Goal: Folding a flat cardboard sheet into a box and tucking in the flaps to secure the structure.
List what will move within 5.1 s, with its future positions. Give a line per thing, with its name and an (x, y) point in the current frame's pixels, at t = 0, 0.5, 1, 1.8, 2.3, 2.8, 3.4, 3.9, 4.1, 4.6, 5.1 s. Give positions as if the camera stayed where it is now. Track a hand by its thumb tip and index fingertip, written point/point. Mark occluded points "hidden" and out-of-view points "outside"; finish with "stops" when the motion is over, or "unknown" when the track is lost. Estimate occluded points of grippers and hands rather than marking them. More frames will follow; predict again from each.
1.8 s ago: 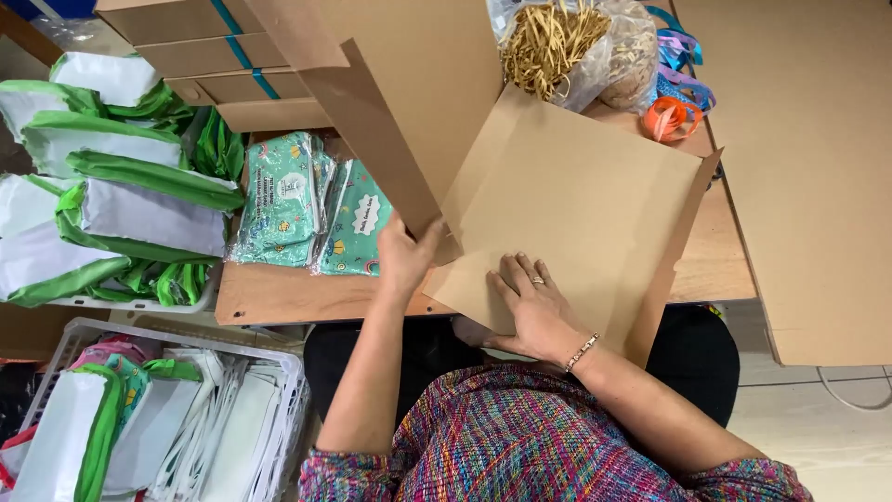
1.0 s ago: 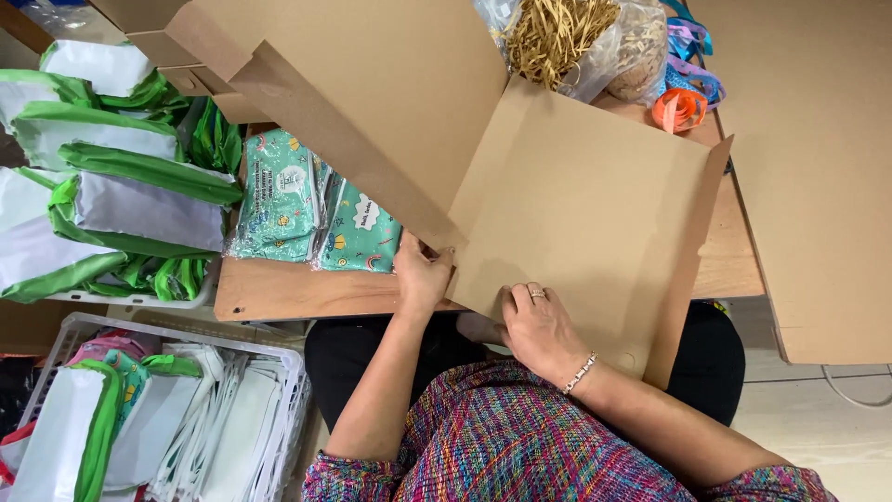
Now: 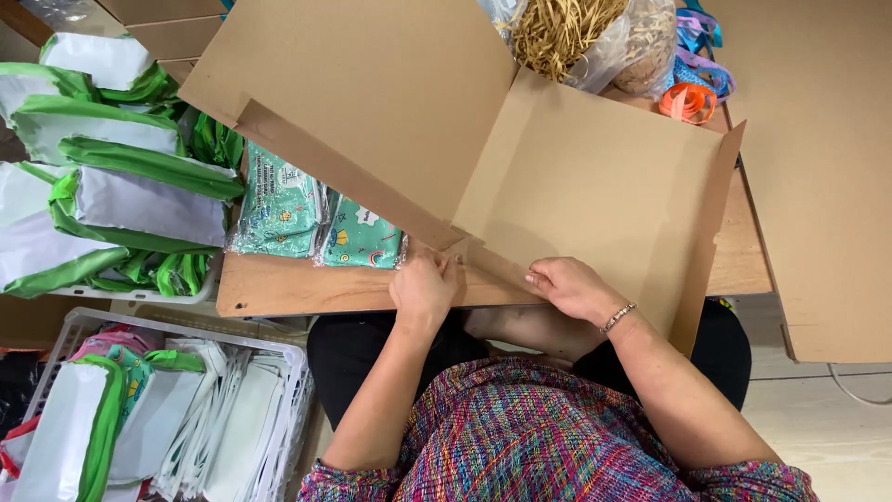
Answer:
left hand: (455, 263)/(438, 275) (515, 290)/(508, 261) (526, 308)/(516, 263) (548, 327)/(532, 286) (553, 322)/(528, 267) (518, 281)/(482, 242) (530, 286)/(510, 237) (529, 279)/(511, 237) (529, 277)/(511, 236) (535, 262)/(559, 236) (521, 245)/(551, 214)
right hand: (535, 283)/(545, 292) (537, 272)/(549, 285) (557, 297)/(588, 292) (555, 286)/(587, 281) (553, 274)/(573, 279) (558, 272)/(569, 273) (555, 273)/(567, 274) (576, 280)/(589, 265) (597, 277)/(602, 274) (608, 255)/(612, 261) (616, 257)/(616, 235)

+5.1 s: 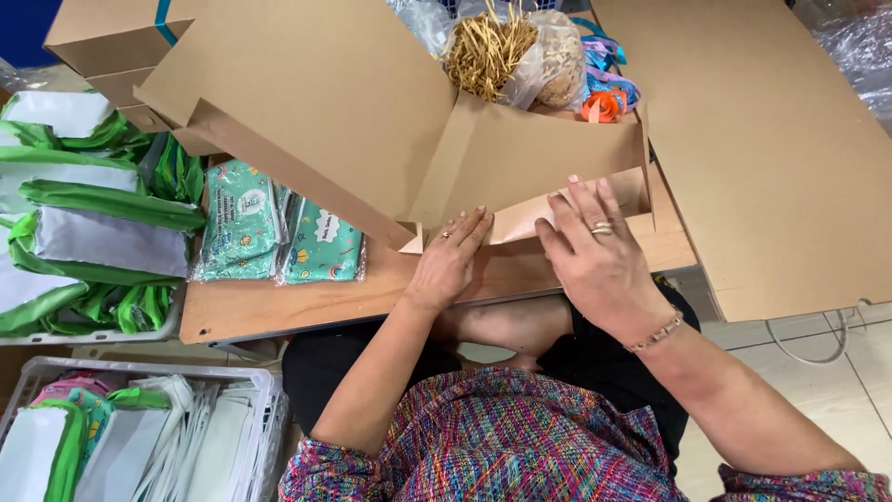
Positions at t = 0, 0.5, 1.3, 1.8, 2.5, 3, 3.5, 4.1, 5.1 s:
left hand: (469, 247)/(492, 216) (465, 249)/(485, 225) (477, 238)/(480, 233) (480, 237)/(482, 234) (503, 225)/(499, 226) (512, 226)/(504, 232) (515, 226)/(516, 226) (523, 230)/(528, 229) (571, 220)/(579, 207)
right hand: (542, 238)/(539, 218) (550, 229)/(539, 211) (531, 208)/(524, 194) (520, 208)/(536, 197) (507, 207)/(519, 205) (528, 213)/(531, 218) (536, 210)/(539, 209) (608, 226)/(660, 160) (602, 208)/(586, 155)

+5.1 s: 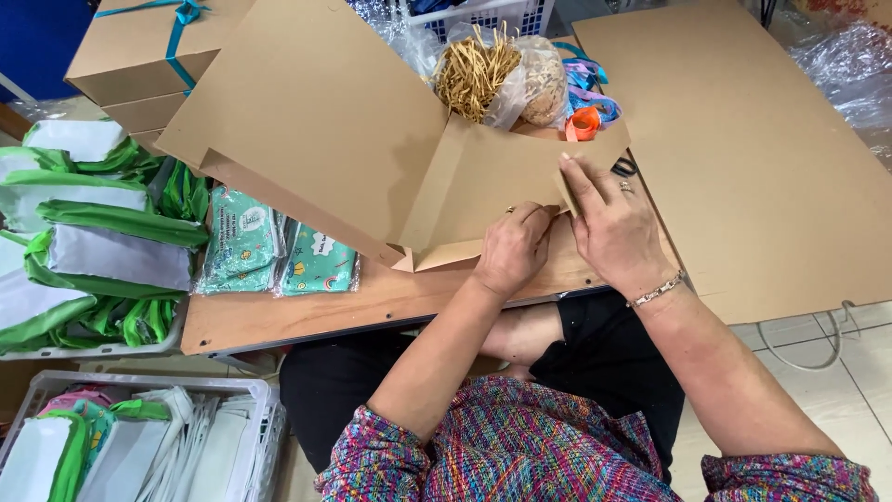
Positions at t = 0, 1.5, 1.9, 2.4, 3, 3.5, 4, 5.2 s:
left hand: (552, 223)/(558, 211) (516, 181)/(525, 195) (511, 171)/(512, 192) (511, 193)/(518, 198) (516, 194)/(522, 195) (511, 194)/(510, 194) (498, 235)/(479, 248) (449, 275)/(454, 270)
right hand: (578, 210)/(560, 160) (539, 174)/(536, 175) (531, 181)/(524, 178) (535, 177)/(529, 172) (513, 167)/(500, 147) (511, 187)/(500, 173) (536, 174)/(543, 169) (582, 232)/(583, 228)

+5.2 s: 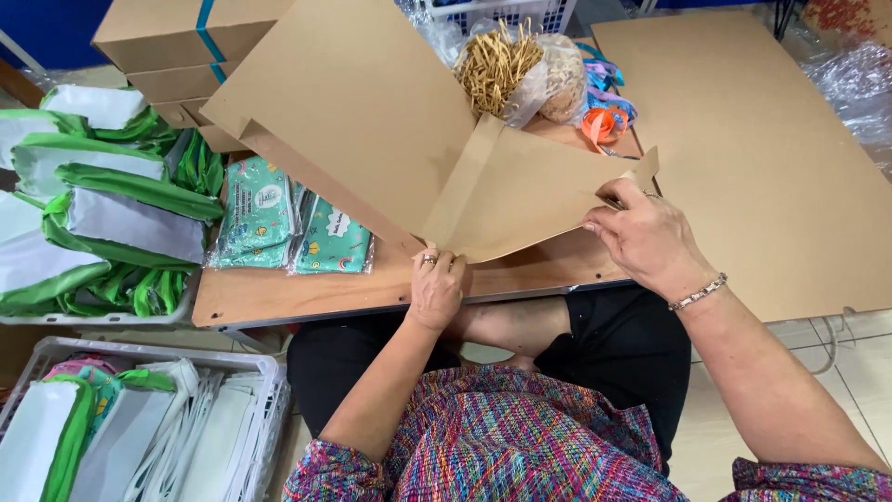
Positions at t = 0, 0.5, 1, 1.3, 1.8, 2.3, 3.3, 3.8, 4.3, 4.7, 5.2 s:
brown cardboard box blank: (454, 177) (453, 178) (453, 177) (455, 174) (459, 178) (458, 179) (472, 147) (537, 104) (540, 130) (527, 127) (496, 125)
left hand: (458, 264)/(463, 259) (490, 281)/(480, 269) (514, 296)/(492, 266) (504, 289)/(491, 258) (513, 306)/(474, 257) (414, 242)/(353, 231) (399, 169)/(368, 151) (461, 81)/(409, 64) (465, 162)/(431, 124) (435, 92)/(397, 77) (417, 25)/(384, 32)
right hand: (592, 225)/(593, 221) (589, 234)/(589, 230) (586, 293)/(594, 293) (592, 297)/(600, 297) (588, 293)/(599, 295) (599, 313)/(600, 304) (563, 331)/(562, 320) (467, 258)/(467, 260) (441, 280)/(412, 262) (461, 281)/(444, 231) (524, 253)/(536, 215)

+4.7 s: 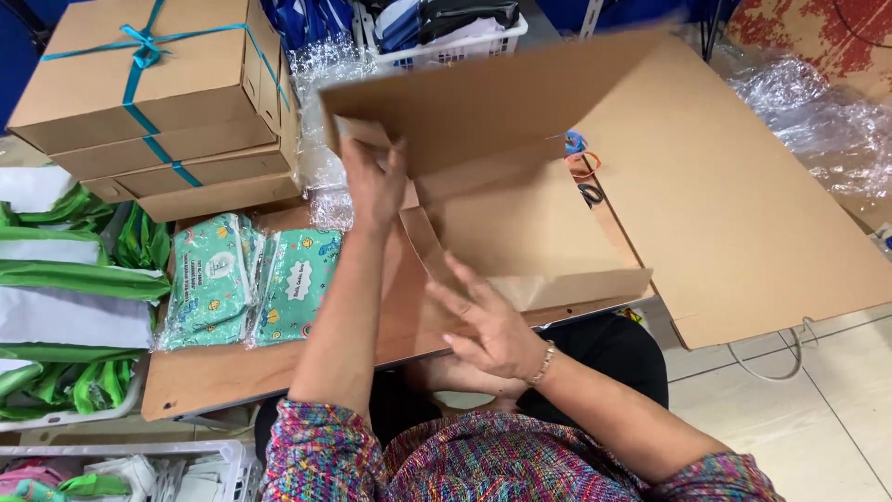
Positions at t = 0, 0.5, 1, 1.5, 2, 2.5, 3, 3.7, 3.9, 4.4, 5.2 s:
brown cardboard box blank: (495, 170) (465, 174) (484, 171) (476, 178) (469, 186) stops
left hand: (402, 145)/(362, 133) (377, 86)/(346, 94) (421, 121)/(385, 80) (409, 248)/(405, 225) (429, 335)/(436, 331) (471, 329)/(472, 325) (477, 333)/(477, 332) (478, 337)/(476, 332) (482, 334)/(479, 332) (478, 285)/(459, 265) (466, 318)/(454, 270)
right hand: (446, 338)/(425, 291) (506, 296)/(514, 256) (498, 327)/(504, 317) (482, 335)/(494, 328) (482, 331)/(483, 330) (483, 327)/(485, 325) (496, 311)/(495, 308) (588, 319)/(588, 305) (589, 320)/(589, 310) (582, 318)/(581, 307) (573, 289)/(590, 275)

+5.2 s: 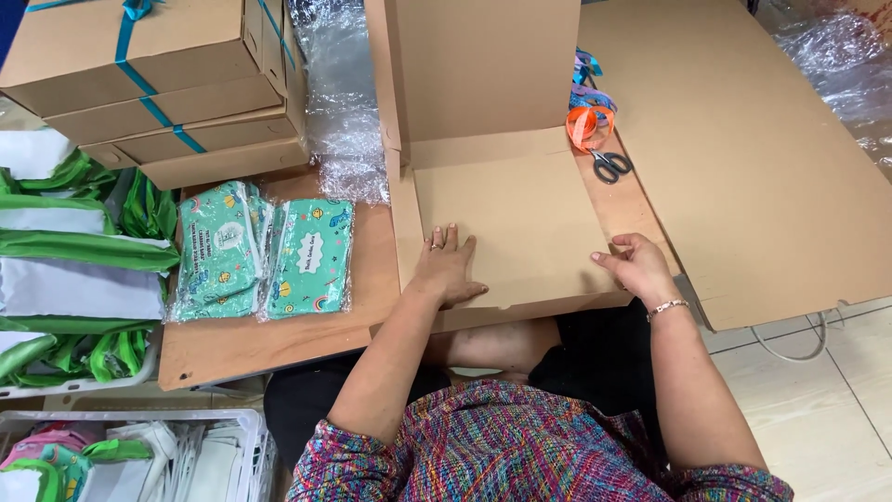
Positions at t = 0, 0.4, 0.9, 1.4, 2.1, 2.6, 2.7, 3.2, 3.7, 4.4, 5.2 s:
brown cardboard box blank: (491, 153) (492, 150) (493, 156) (489, 157) (483, 165) (479, 166) (478, 163) (477, 168) (473, 168) stops
left hand: (483, 291)/(470, 241) (484, 290)/(470, 241) (489, 294)/(471, 243) (485, 299)/(469, 248) (489, 294)/(471, 250) (520, 248)/(504, 233) (520, 250)/(507, 232) (516, 267)/(516, 216) (514, 270)/(516, 220) (514, 267)/(517, 218) (514, 268)/(514, 201)
right hand: (594, 262)/(613, 246) (589, 270)/(607, 252) (588, 263)/(599, 246) (585, 282)/(593, 245) (564, 282)/(572, 263) (555, 286)/(564, 270) (557, 274)/(565, 266) (551, 218)/(553, 209) (548, 182)/(550, 170) (540, 222)/(535, 206) (524, 227)/(521, 199)

